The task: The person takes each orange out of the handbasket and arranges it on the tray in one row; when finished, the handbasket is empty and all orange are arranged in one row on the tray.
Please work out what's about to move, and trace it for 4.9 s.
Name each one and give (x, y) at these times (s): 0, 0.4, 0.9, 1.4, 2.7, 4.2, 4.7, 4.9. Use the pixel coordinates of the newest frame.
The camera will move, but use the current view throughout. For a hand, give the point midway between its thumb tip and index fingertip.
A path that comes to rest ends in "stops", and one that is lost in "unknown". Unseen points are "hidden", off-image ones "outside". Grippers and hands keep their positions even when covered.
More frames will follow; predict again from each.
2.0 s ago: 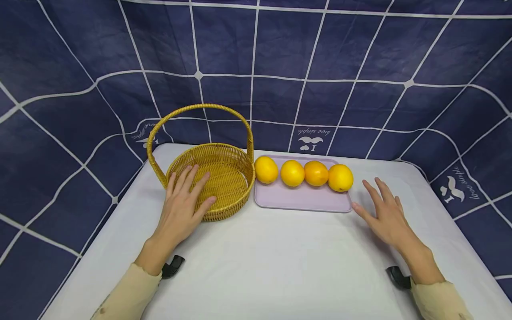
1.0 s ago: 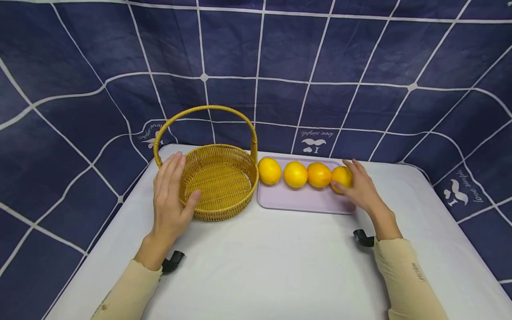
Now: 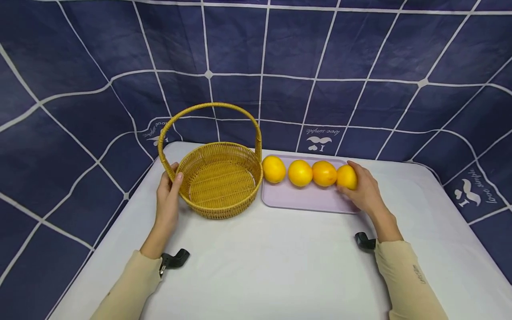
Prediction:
yellow orange: (347, 178) (348, 178) (351, 176) (353, 170) (275, 162) (199, 189) (206, 194) (206, 194)
right hand: (344, 175) (346, 175) (350, 174) (353, 166) (270, 159) (190, 185) (203, 179) (215, 177)

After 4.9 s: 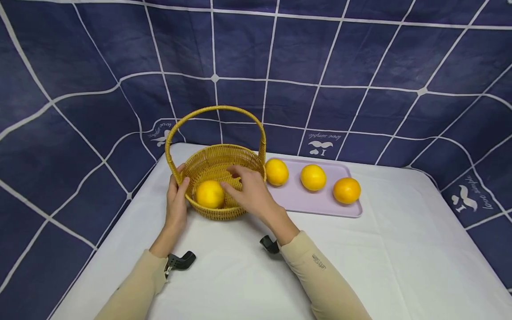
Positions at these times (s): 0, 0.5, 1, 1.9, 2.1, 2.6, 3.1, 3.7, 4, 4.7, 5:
darker orange: (346, 190) (346, 190) (346, 190) (345, 187) (345, 187) (342, 173) (324, 169) (294, 171) (269, 168) (237, 183) (234, 190)
right hand: (220, 178) (266, 170) (317, 165) (337, 182) (339, 183) (339, 169) (319, 165) (286, 169) (262, 166) (227, 182) (224, 189)

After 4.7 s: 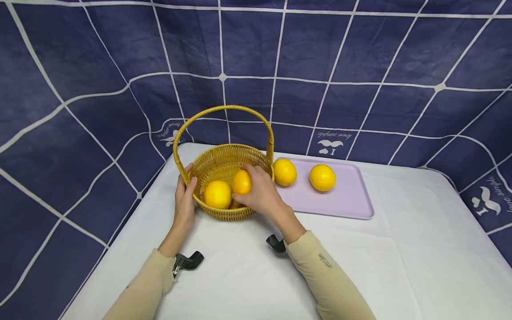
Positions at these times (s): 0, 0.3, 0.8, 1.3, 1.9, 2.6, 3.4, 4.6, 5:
darker orange: (244, 183) (242, 190) (244, 193) stops
yellow orange: (322, 178) (322, 178) (322, 178) (322, 178) (322, 178) (322, 177) (317, 173) (255, 170) (249, 170)
right hand: (234, 182) (231, 190) (237, 184) (270, 171) (308, 159) (319, 169) (315, 166) (250, 166) (255, 169)

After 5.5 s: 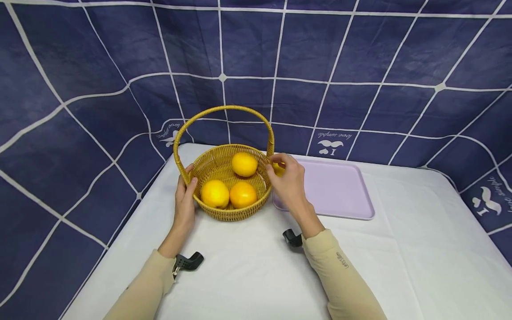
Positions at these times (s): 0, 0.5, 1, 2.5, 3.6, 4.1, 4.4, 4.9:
yellow orange: (281, 169) (281, 169) (285, 171) (264, 161) (221, 167) stops
right hand: (268, 162) (283, 155) (281, 168) (259, 159) (242, 175) (248, 172) (267, 170) (319, 179)

